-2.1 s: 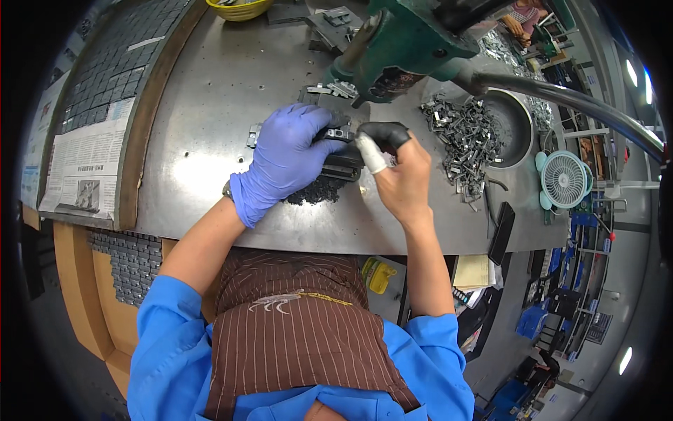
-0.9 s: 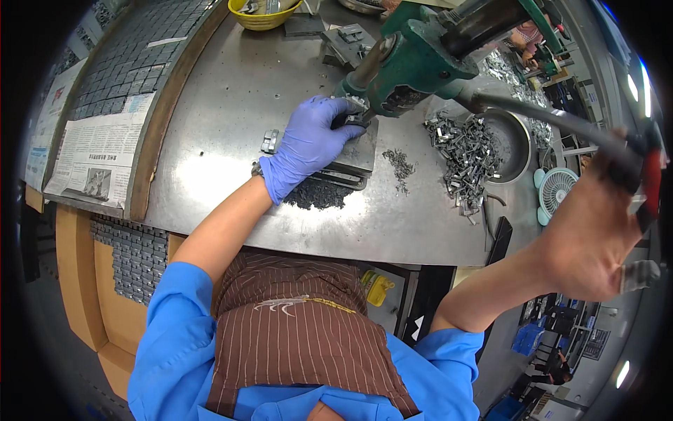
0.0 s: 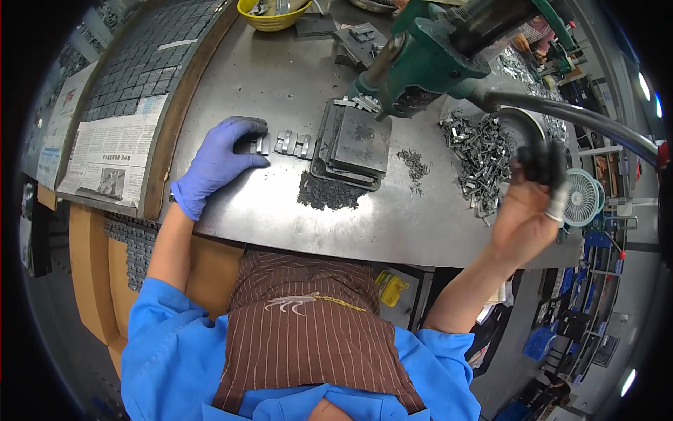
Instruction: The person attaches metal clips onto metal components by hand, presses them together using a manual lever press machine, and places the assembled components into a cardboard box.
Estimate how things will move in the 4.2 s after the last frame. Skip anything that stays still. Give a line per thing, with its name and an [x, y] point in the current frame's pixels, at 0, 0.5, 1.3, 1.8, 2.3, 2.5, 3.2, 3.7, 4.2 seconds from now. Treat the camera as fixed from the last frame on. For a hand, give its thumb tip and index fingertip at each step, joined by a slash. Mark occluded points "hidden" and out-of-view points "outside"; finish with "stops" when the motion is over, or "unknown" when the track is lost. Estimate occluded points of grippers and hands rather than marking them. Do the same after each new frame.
dark metal component with clip: [257, 144] [268, 135] stops
dark metal component: hidden hidden hidden [175, 76] [166, 74] [255, 100] [350, 196] [358, 191] [335, 186]
small silver metal clip: hidden hidden hidden hidden hidden [401, 193] [347, 206] [360, 188] hidden
left hand: [261, 152]/[261, 126] [269, 153]/[285, 118] [162, 89]/[161, 82] [168, 91]/[178, 78] [165, 75]/[170, 59] [254, 108]/[252, 88] [343, 203]/[346, 173] [349, 209]/[354, 175] [338, 190]/[339, 168]
right hand: [567, 191]/[555, 146] [479, 215]/[483, 211] [458, 223]/[462, 222] [462, 225]/[463, 219] [432, 209]/[437, 203] [404, 203]/[410, 194] [352, 217]/[358, 205] [360, 204]/[380, 190] [390, 197]/[395, 186]

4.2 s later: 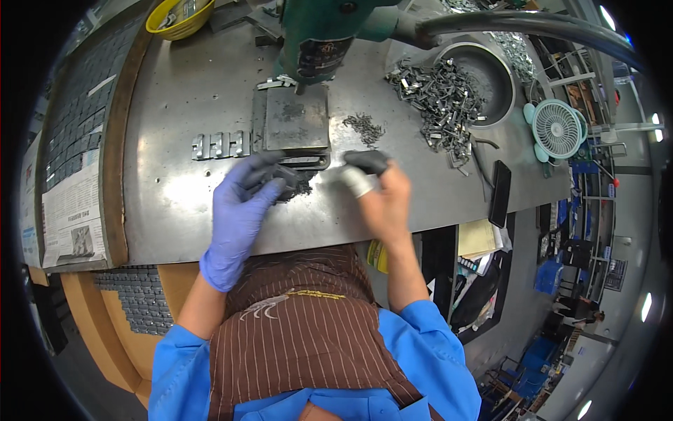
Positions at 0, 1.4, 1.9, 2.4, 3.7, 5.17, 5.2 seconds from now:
press lever with red knob: [547, 24] [547, 24] [547, 24] [547, 24] [542, 48] [560, 28] [560, 28]
dark metal component: [280, 179] [291, 129] [294, 132] [300, 131] [295, 107] [258, 148] [260, 146]
small silver metal clip: hidden [295, 126] [299, 128] [302, 128] [299, 104] hidden hidden
left hand: [283, 182]/[280, 158] [300, 142]/[290, 113] [302, 147]/[294, 120] [307, 145]/[300, 114] [301, 119]/[292, 94] [266, 162]/[267, 135] [266, 161]/[266, 134]
right hand: [345, 173]/[347, 160] [378, 159]/[378, 157] [355, 140]/[362, 140] [325, 129]/[323, 113] unknown

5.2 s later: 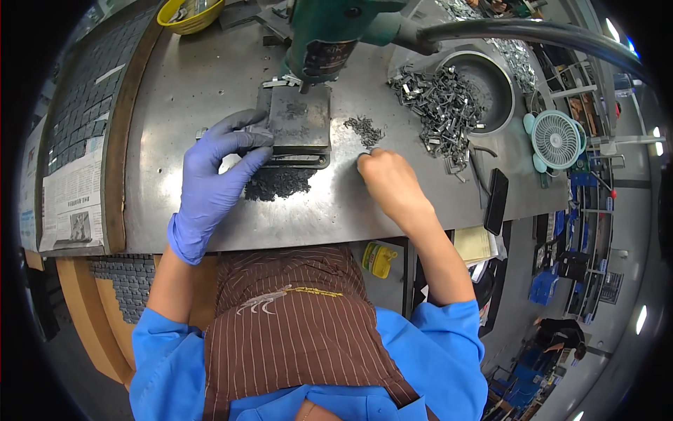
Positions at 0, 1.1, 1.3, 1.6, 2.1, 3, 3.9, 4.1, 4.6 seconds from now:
dark metal component: [260, 142] [286, 122] [291, 122] [287, 117] [311, 113] [298, 124] [300, 125] [297, 125] [295, 117]
left hand: [265, 157]/[266, 131] [293, 132]/[283, 108] [291, 133]/[289, 109] [292, 127]/[282, 105] [321, 132]/[310, 109] [299, 132]/[293, 114] [305, 134]/[294, 113] [301, 135]/[293, 116] [301, 127]/[294, 104]
right hand: [372, 171]/[372, 171] [372, 163]/[385, 165] [370, 167]/[385, 167] [364, 155]/[374, 154] [387, 161]/[385, 155] [316, 127]/[329, 113] [321, 124]/[340, 110] [318, 127]/[335, 114] [328, 131]/[335, 117]

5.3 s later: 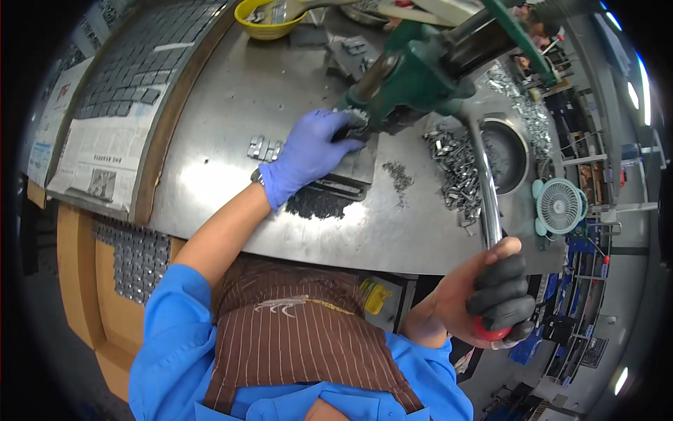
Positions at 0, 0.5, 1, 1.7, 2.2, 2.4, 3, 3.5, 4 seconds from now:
press lever with red knob: [489, 205] [566, 128] stops
dark metal component with clip: hidden [290, 152] [290, 152] [294, 158] [299, 151] [293, 158] [112, 263] hidden hidden
dark metal component: [353, 131] [230, 125] [236, 141] hidden hidden hidden hidden hidden hidden
left hand: [356, 137]/[353, 117] [231, 132]/[231, 111] [239, 154]/[245, 127] [294, 173]/[290, 141] [300, 165]/[294, 141] [294, 169]/[282, 147] [120, 264]/[112, 266] [114, 253]/[110, 248] [111, 284]/[109, 283]
right hand: [530, 333]/[487, 323] [460, 171]/[463, 182] [451, 193]/[464, 198] [455, 194]/[467, 192] [449, 200]/[462, 196] [442, 203]/[455, 198] [443, 209]/[459, 216] [441, 223]/[447, 215] [423, 215]/[433, 214]

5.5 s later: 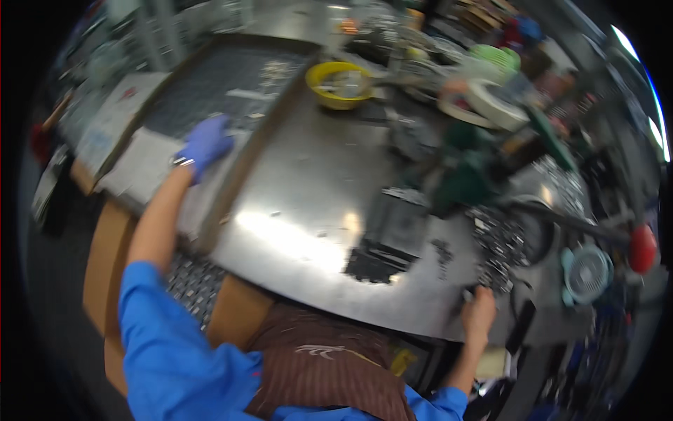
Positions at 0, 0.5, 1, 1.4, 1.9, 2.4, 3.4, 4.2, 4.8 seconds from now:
press lever with red knob: [584, 225] [584, 225] [584, 225] [584, 225] [584, 225] [584, 225] [584, 225] [584, 225] [553, 245]
dark metal component: hidden [197, 139] [246, 157] [376, 260] [379, 269] [382, 269] [397, 234] [404, 232] [404, 219]
small silver metal clip: hidden hidden [433, 268] [380, 279] [379, 272] [387, 258] [401, 232] [406, 230] [408, 218]
left hand: [228, 136]/[228, 125] [199, 147]/[203, 140] [249, 165]/[249, 147] [368, 263]/[370, 241] [377, 280]/[381, 255] [377, 274]/[382, 258] [398, 243]/[400, 221] [399, 243]/[409, 222] [403, 229]/[407, 207]
right hand: [471, 297]/[474, 295] [467, 293]/[469, 292] [433, 280]/[438, 269] [384, 285]/[386, 272] [383, 284]/[388, 274] [388, 284]/[398, 267] [431, 249]/[438, 242] [423, 238]/[427, 236] [618, 330]/[612, 314]

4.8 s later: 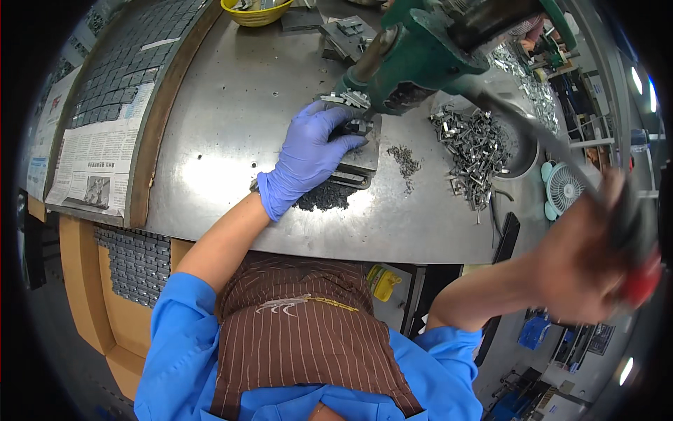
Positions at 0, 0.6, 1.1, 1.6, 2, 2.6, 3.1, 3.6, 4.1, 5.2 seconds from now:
press lever with red knob: [563, 153] [557, 170] [590, 107] [590, 107] [590, 107] [590, 107] [583, 118] [529, 176] [581, 125] [581, 125]
dark metal component: [354, 127] [355, 132] [336, 140] [348, 138] [351, 146] [357, 142] [352, 121] [356, 125] [270, 151] [291, 153]
small silver metal clip: [359, 125] [361, 130] [357, 133] [353, 137] [354, 145] [358, 139] [356, 119] [359, 125] [274, 152] [290, 152]
left hand: [355, 139]/[356, 113] [355, 140]/[357, 115] [332, 149]/[338, 128] [347, 149]/[345, 124] [351, 153]/[356, 134] [356, 150]/[362, 130] [356, 131]/[354, 108] [358, 128]/[358, 106] [271, 160]/[282, 133] [201, 150]/[200, 139]
right hand: [643, 288]/[642, 267] [628, 316]/[624, 269] [417, 194]/[427, 200] [425, 191]/[427, 183] [374, 154]/[389, 147] [377, 152]/[385, 153] unknown

